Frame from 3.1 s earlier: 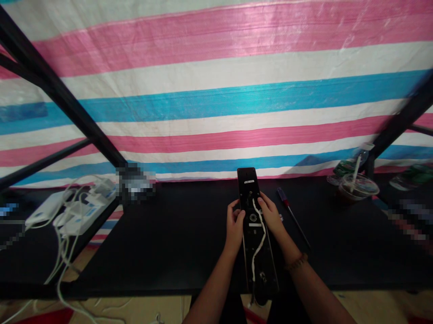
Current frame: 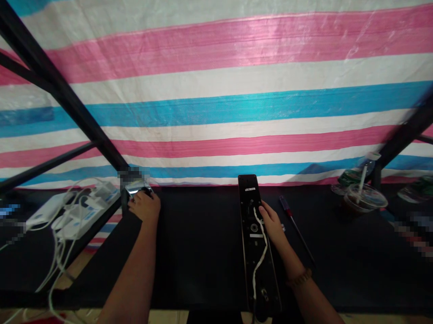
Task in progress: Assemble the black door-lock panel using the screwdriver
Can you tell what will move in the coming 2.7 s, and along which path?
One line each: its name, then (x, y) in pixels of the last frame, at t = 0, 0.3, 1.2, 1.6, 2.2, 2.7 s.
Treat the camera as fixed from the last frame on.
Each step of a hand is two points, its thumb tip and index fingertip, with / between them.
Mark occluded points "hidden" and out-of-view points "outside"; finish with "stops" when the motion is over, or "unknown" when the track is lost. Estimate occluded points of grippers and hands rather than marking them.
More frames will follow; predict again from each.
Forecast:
left hand: (153, 194)/(145, 191) (150, 189)/(129, 189) (243, 219)/(244, 214) (246, 218)/(245, 215) (162, 187)/(162, 184) (142, 182)/(135, 176)

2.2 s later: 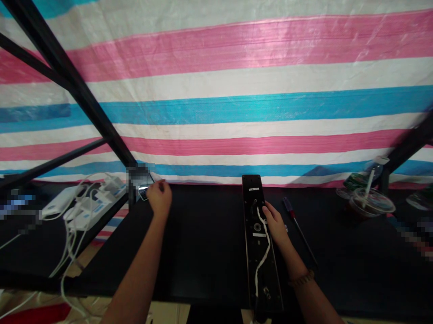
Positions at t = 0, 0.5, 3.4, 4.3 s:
left hand: (168, 183)/(168, 180) (149, 178)/(142, 172) (176, 204)/(174, 203) (250, 225)/(246, 217)

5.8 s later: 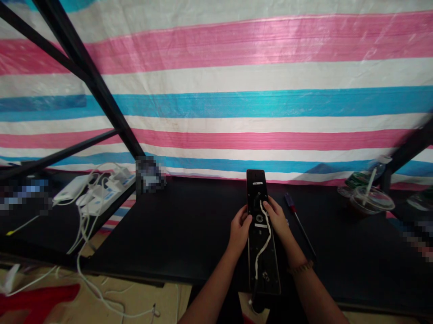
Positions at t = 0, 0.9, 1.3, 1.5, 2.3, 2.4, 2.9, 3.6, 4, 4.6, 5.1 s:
screwdriver with purple and red handle: (298, 220) (298, 220) (298, 220) (300, 216) (308, 199) (316, 198) (275, 193) (246, 197) (254, 197) (251, 197) (250, 197)
right hand: (264, 201)/(261, 195) (263, 201)/(261, 195) (263, 201)/(262, 195) (283, 199)/(287, 190) (308, 218)/(305, 223) (306, 217)/(303, 218) (263, 200)/(257, 204) (248, 205)/(243, 208) (248, 203)/(248, 208) (246, 202)/(245, 207) (246, 201)/(246, 203)

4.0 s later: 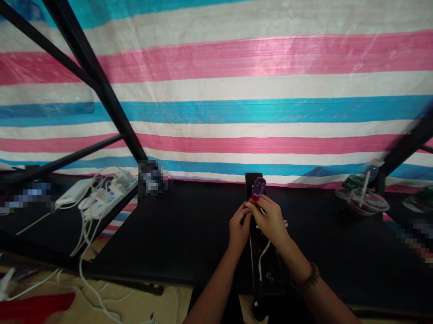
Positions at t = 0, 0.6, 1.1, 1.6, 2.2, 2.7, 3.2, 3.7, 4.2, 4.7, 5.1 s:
right hand: (249, 204)/(249, 210) (247, 203)/(246, 208) (247, 202)/(247, 204) (248, 201)/(249, 206) (252, 199)/(249, 197) stops

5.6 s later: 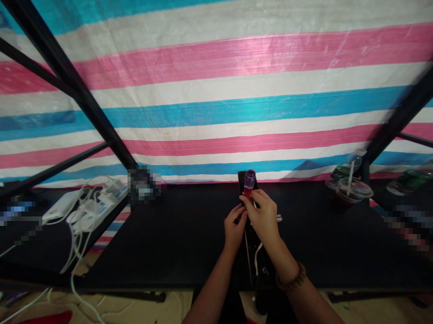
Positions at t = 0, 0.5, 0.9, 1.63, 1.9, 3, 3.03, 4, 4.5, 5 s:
screwdriver with purple and red handle: (247, 193) (248, 192) (247, 193) (245, 193) (251, 196) (307, 196) (307, 193) (258, 150) stops
left hand: (246, 213)/(248, 208) (246, 213)/(248, 208) (246, 213)/(247, 208) (246, 213)/(248, 208) (246, 213)/(248, 208) (227, 213)/(228, 211) (226, 214)/(227, 212) (249, 230)/(247, 214) stops
right hand: (244, 196)/(242, 196) (247, 197)/(243, 195) (246, 198)/(241, 197) (243, 198)/(241, 200) (241, 199)/(243, 198) (290, 189)/(284, 190) (291, 187)/(284, 188) (253, 155)/(254, 159) (255, 154)/(255, 157) (255, 152)/(255, 154)

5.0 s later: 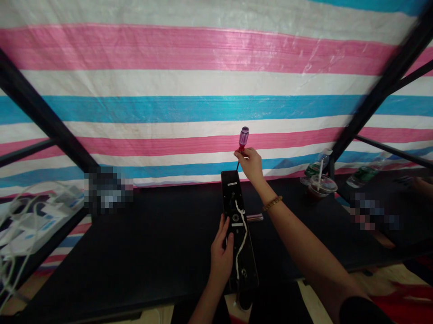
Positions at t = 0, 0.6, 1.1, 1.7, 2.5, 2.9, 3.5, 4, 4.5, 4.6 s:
screwdriver with purple and red handle: (241, 150) (239, 149) (239, 149) (240, 148) (250, 148) (249, 152) (251, 152) (263, 216) (278, 215) (280, 215)
left hand: (231, 233)/(229, 218) (232, 233)/(229, 218) (233, 233)/(232, 221) (234, 234)/(232, 222) (233, 234)/(232, 223) (233, 235)/(231, 222) (234, 233)/(232, 223) (227, 250)/(228, 241) (206, 225)/(206, 223) (206, 226)/(207, 224)
right hand: (236, 152)/(236, 154) (236, 151)/(236, 154) (236, 153)/(235, 153) (237, 152)/(234, 152) (247, 152)/(244, 152) (245, 155)/(242, 156) (248, 155)/(245, 155) (262, 214)/(263, 213) unknown

